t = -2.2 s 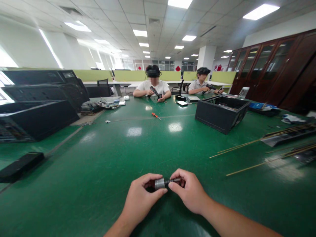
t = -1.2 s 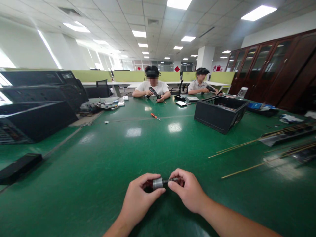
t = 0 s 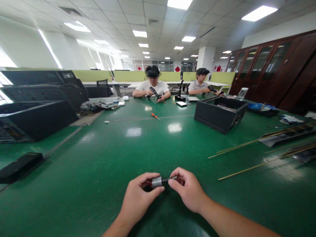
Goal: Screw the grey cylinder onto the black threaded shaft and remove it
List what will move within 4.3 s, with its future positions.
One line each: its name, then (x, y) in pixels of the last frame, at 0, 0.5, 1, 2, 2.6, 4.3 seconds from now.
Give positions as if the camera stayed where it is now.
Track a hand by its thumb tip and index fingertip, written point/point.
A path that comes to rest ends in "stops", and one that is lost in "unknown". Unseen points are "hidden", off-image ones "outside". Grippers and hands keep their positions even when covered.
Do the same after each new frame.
grey metal cylinder with black shaft: (157, 182) (157, 181) (157, 181) (155, 179) (154, 178) (117, 191)
small metal coil spring: (173, 178) (174, 177) (174, 176) (174, 174) (174, 174) (180, 170)
left hand: (162, 187)/(160, 177) (162, 187)/(159, 177) (162, 186)/(159, 176) (161, 183)/(157, 174) (160, 183)/(157, 174) (131, 197)/(122, 184)

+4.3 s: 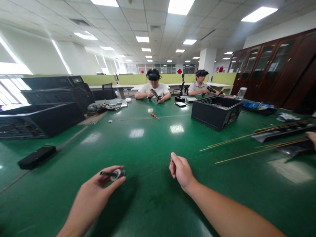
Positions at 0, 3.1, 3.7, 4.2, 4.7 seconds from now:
grey metal cylinder with black shaft: (116, 174) (122, 189) (152, 174) stops
small metal coil spring: (171, 160) hidden (160, 169) (163, 171) (162, 172)
left hand: (126, 179)/(120, 171) (136, 190)/(134, 178) (156, 178)/(156, 169) (156, 177)/(157, 169) (157, 177)/(158, 170)
right hand: (172, 152)/(172, 168) (159, 172)/(156, 166) (166, 178)/(160, 163) (162, 177)/(160, 170) (161, 176)/(159, 173)

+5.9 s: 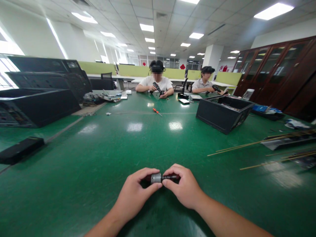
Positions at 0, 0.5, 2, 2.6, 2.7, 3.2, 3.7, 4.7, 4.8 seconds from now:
grey metal cylinder with black shaft: (156, 178) (156, 177) (155, 176) (153, 174) (153, 174) (152, 173) stops
small metal coil spring: (167, 177) (167, 177) (169, 174) (169, 172) (169, 172) (170, 171) stops
left hand: (160, 183)/(161, 173) (159, 183)/(161, 173) (159, 181)/(159, 172) (158, 180)/(157, 170) (157, 180)/(157, 170) (157, 178)/(156, 168) (157, 178)/(155, 167) stops
right hand: (164, 182)/(163, 179) (164, 182)/(163, 179) (165, 178)/(164, 178) (166, 176)/(165, 176) (166, 175)/(165, 176) (167, 175)/(166, 175) stops

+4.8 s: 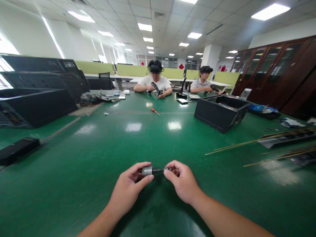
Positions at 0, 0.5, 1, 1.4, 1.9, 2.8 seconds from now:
grey metal cylinder with black shaft: (148, 171) (147, 170) (147, 170) (147, 170) (146, 169) (140, 164)
small metal coil spring: (168, 169) (169, 169) (169, 169) (169, 168) (170, 167) (183, 158)
left hand: (153, 176)/(151, 166) (153, 175)/(151, 165) (152, 175)/(151, 165) (152, 175)/(150, 164) (151, 173)/(149, 163) (147, 166)/(141, 159)
right hand: (165, 172)/(164, 173) (165, 171)/(165, 171) (166, 170)/(166, 171) (166, 170)/(166, 170) (166, 170)/(166, 170) (185, 150)/(184, 164)

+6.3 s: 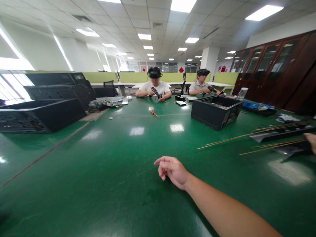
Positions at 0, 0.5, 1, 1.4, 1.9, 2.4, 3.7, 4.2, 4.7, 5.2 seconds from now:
right hand: (159, 164)/(156, 165) (160, 165)/(155, 165) (160, 169)/(156, 163) (163, 171)/(160, 155) (161, 173)/(158, 168) (160, 174)/(156, 169) (158, 171)/(156, 171) stops

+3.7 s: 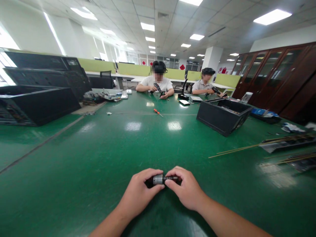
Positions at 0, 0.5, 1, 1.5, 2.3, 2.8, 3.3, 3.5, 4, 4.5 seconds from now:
grey metal cylinder with black shaft: (158, 180) (157, 180) (157, 180) (157, 180) (156, 178) (154, 177) stops
small metal coil spring: (169, 178) (169, 178) (169, 178) (170, 178) (171, 176) (171, 175) (172, 174) stops
left hand: (162, 186)/(164, 176) (160, 186)/(163, 175) (161, 185)/(163, 175) (161, 185)/(162, 174) (160, 183)/(161, 173) (159, 183)/(160, 172) (159, 182)/(159, 172) stops
right hand: (167, 182)/(165, 182) (167, 183)/(165, 182) (168, 182)/(165, 181) (168, 181)/(166, 180) (169, 179)/(167, 179) (169, 179)/(167, 179) (169, 177)/(168, 178) (169, 177)/(168, 178) (170, 176)/(169, 176) (171, 174)/(170, 176)

